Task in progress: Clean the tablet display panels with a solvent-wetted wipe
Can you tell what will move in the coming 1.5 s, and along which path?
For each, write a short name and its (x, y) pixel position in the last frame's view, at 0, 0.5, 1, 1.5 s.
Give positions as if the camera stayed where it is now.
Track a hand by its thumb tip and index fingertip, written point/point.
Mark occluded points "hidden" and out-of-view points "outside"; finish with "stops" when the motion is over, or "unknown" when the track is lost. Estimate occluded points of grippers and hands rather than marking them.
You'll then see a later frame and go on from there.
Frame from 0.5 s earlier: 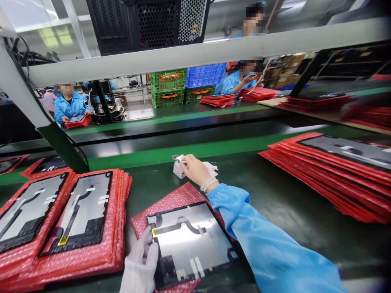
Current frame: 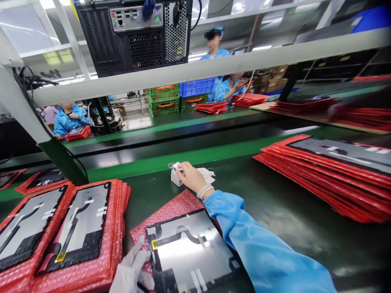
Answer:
white cleaning wipe: (177, 166) (177, 167) (192, 167) (214, 209)
left hand: (147, 251)/(149, 247) (153, 268)/(148, 245) (145, 259)/(149, 247) unknown
right hand: (178, 170)/(178, 169) (178, 170)/(178, 169) (195, 169)/(193, 168) (221, 209)/(215, 207)

